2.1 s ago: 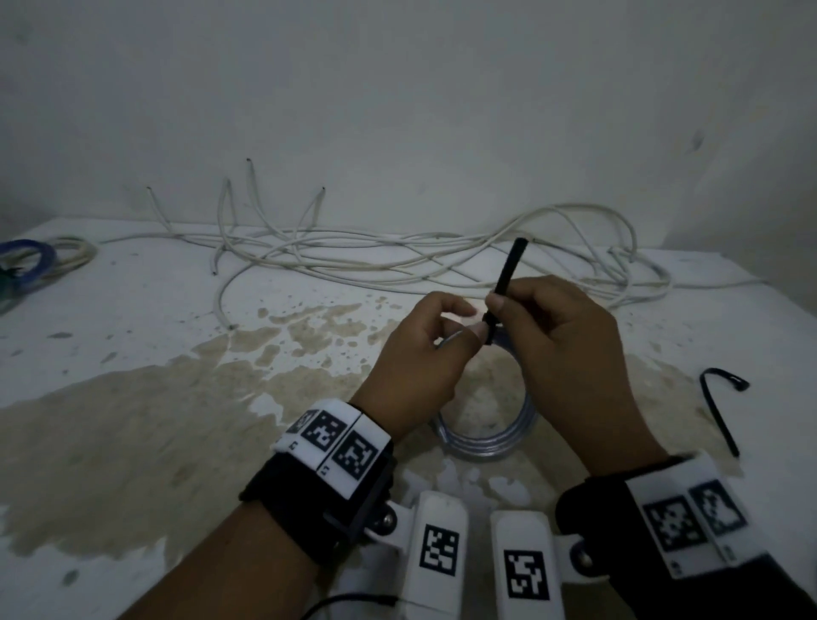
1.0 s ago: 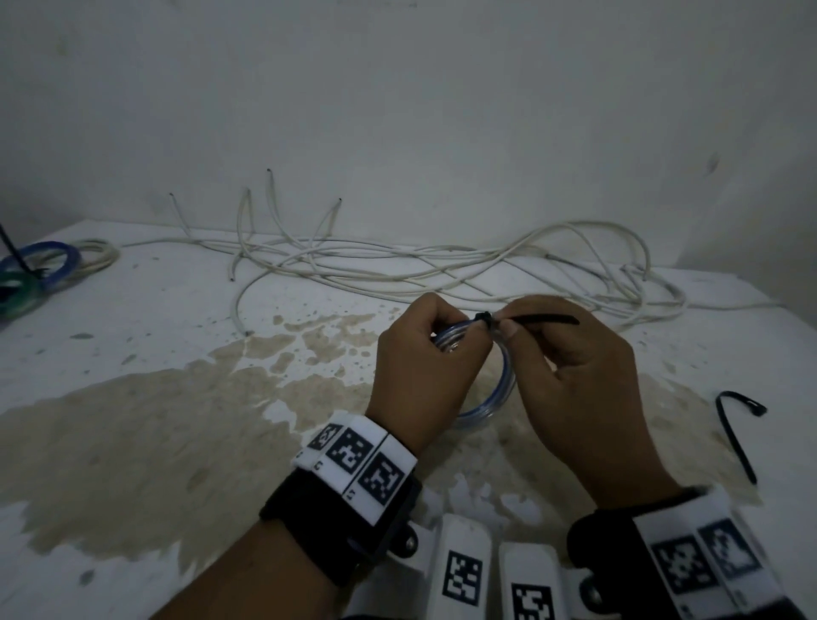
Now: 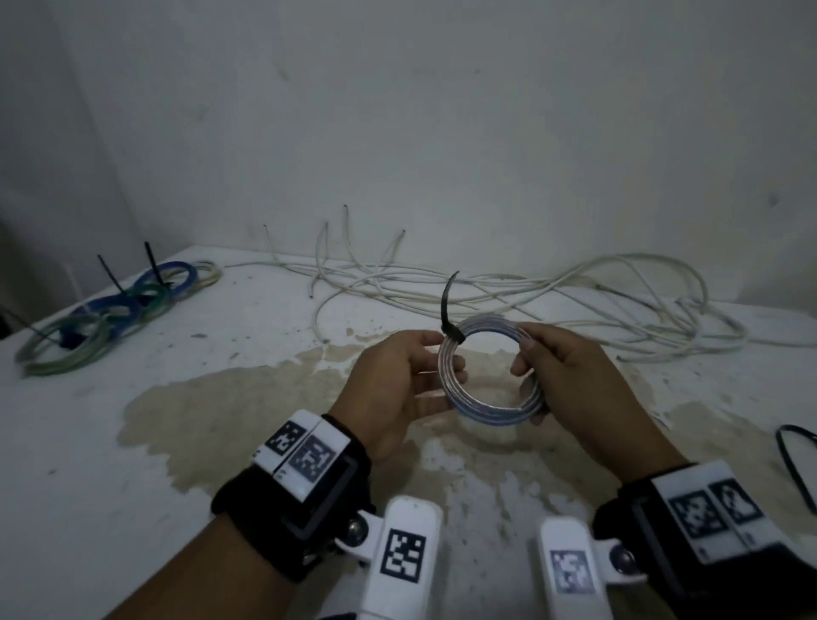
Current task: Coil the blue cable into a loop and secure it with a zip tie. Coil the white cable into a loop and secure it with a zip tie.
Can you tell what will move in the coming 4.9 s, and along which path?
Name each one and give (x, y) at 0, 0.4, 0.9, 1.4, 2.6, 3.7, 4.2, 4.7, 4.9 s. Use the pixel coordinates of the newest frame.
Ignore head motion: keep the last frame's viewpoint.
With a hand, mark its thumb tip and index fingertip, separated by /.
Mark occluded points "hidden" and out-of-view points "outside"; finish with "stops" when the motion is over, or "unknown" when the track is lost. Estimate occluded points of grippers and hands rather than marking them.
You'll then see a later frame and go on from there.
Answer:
blue-grey coiled cable: (493, 371) (362, 373) outside outside outside hidden hidden hidden hidden
black zip tie: (446, 311) (267, 360) outside outside outside hidden hidden hidden hidden
white cable: hidden hidden hidden hidden hidden hidden (478, 327) (472, 238) (484, 174)
left hand: (430, 356)/(454, 341) (308, 358)/(320, 356) outside outside outside (397, 326)/(399, 327) (393, 328)/(396, 327) (390, 327)/(394, 326) (386, 326)/(384, 323)
right hand: (525, 336)/(501, 335) (357, 310)/(344, 311) (237, 330)/(229, 339) (262, 347)/(247, 344) (262, 345)/(255, 343) (518, 336)/(532, 360) (475, 327)/(483, 328) (482, 236)/(480, 239) (499, 166)/(500, 169)

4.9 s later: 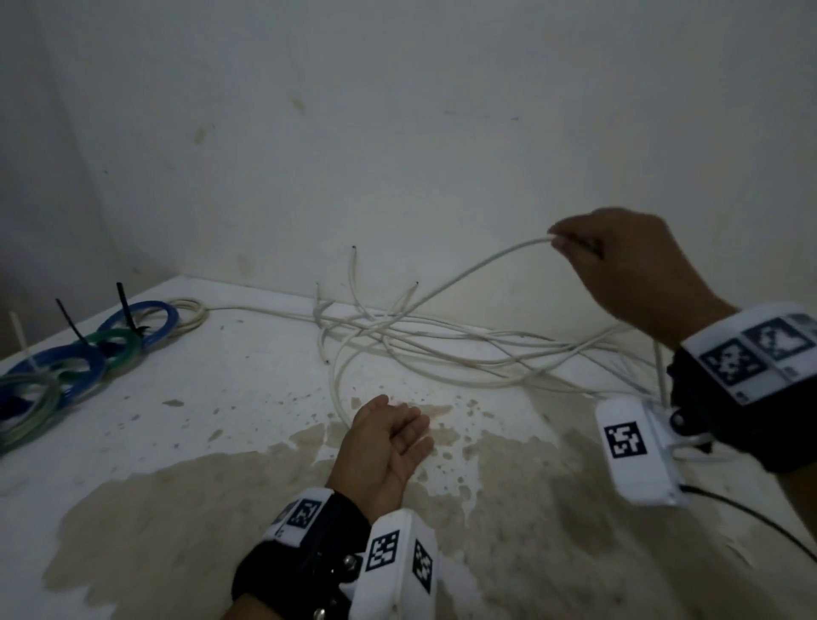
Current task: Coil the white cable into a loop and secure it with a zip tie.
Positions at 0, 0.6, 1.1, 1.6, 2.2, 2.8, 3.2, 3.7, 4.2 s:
white cable: (536, 242) (613, 1) (577, 86) (524, 207) (493, 187) (306, 374) (276, 427) (249, 374) (341, 361)
left hand: (404, 405)/(398, 395) (418, 338)/(380, 313) (386, 208)/(399, 217) (433, 197)/(473, 216) (421, 300)/(503, 347) (144, 134)/(206, 152) (204, 231)/(254, 262) (270, 284)/(288, 333) (281, 239)/(348, 317)
right hand: (558, 237)/(554, 237) outside (714, 232)/(707, 233) (575, 222)/(568, 231) (494, 230)/(477, 259) (370, 435)/(351, 387) (354, 439)/(352, 441) (287, 347)/(272, 333) (389, 233)/(392, 275)

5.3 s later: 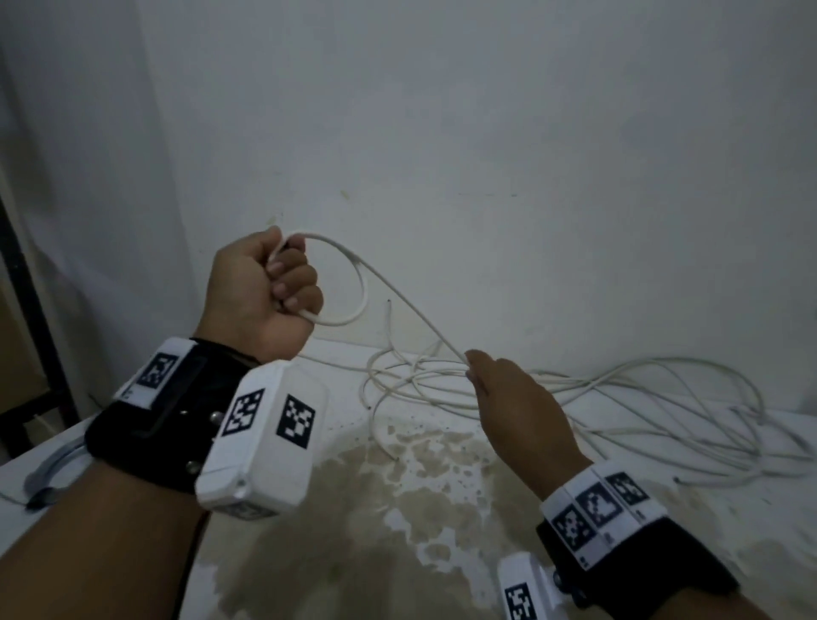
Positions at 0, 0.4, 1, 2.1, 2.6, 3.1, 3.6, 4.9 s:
white cable: (345, 275) (329, 300) (386, 387) (445, 363) (540, 305) (566, 315) (526, 371) (515, 427)
left hand: (284, 232)/(295, 242) (290, 240)/(303, 266) (398, 320)/(404, 361) (420, 304)/(425, 327) (462, 301)/(455, 307) (461, 369)/(471, 365) (451, 319)/(471, 343) (510, 366)/(507, 399)
right hand: (470, 379)/(465, 362) (453, 395)/(444, 393) (393, 377)/(375, 376) (476, 316)/(457, 336) (548, 245)/(547, 287) (616, 289)/(604, 304) (581, 345)/(562, 354) (560, 359)/(567, 342)

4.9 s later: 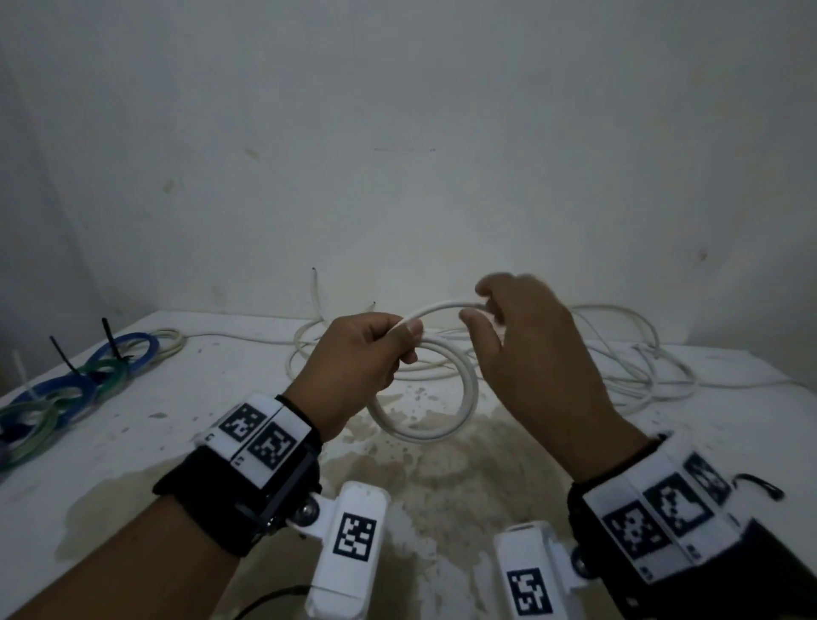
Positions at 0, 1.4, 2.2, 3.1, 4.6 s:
white cable: (424, 381) (528, 465) (599, 520) (554, 488) (520, 459)
black zip tie: (753, 482) (753, 482) (753, 482) (743, 501) (521, 419)
left hand: (417, 320)/(417, 354) (529, 363)/(526, 402) (571, 416)/(579, 466) (519, 424)/(533, 440) (499, 406)/(515, 411)
right hand: (463, 308)/(472, 292) (535, 388)/(510, 376) (592, 433)/(577, 438) (760, 483)/(723, 444) (525, 430)/(512, 439)

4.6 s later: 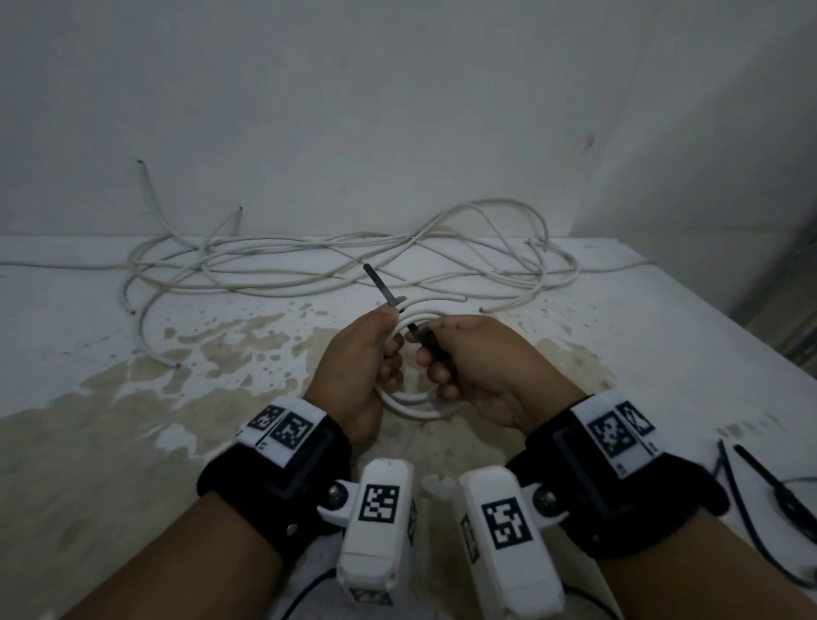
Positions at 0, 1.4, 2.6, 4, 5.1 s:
white cable: (415, 364) (402, 378) (425, 375) (424, 389) (432, 396)
black zip tie: (406, 317) (398, 321) (432, 315) (434, 310) (447, 305)
left hand: (392, 311)/(408, 314) (383, 295)/(393, 286) (415, 310)/(429, 325) (422, 305)/(423, 346) (422, 326)/(430, 341)
right hand: (420, 333)/(405, 344) (415, 290)/(411, 278) (434, 299)/(424, 284) (433, 287)/(428, 296) (450, 295)/(450, 318)

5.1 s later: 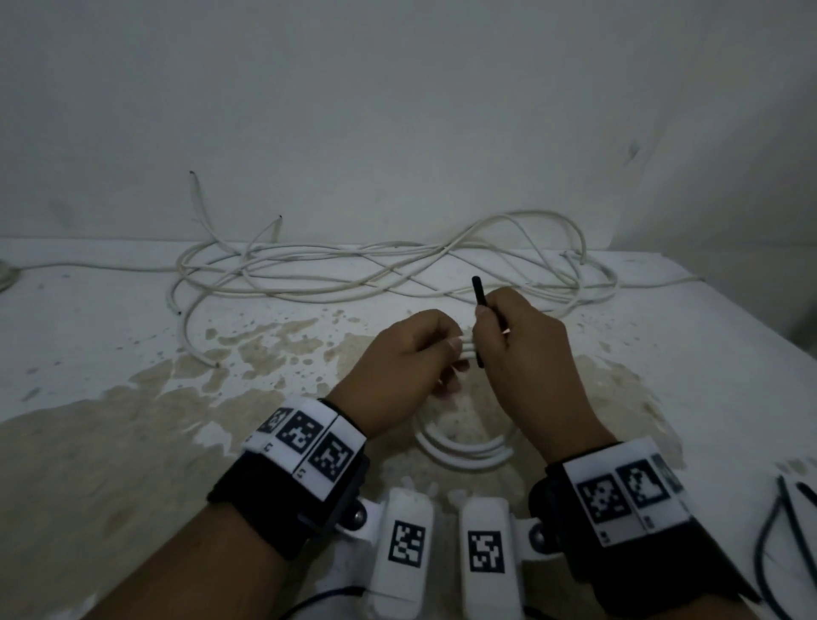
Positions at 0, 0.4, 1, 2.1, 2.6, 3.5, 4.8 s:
white cable: (462, 409) (467, 415) (464, 415) (471, 412) (464, 386) (411, 362) outside
black zip tie: (481, 317) (469, 320) (484, 300) (490, 289) (433, 307) (328, 319) outside
left hand: (454, 337)/(462, 353) (450, 325)/(459, 336) (464, 343)/(470, 337) (468, 332)/(470, 324) (427, 328)/(443, 321) (360, 352)/(375, 354) outside
right hand: (483, 307)/(483, 331) (467, 305)/(453, 316) (491, 282)/(484, 279) (486, 295)/(475, 307) (487, 309)/(474, 324) (443, 300)/(417, 321) outside

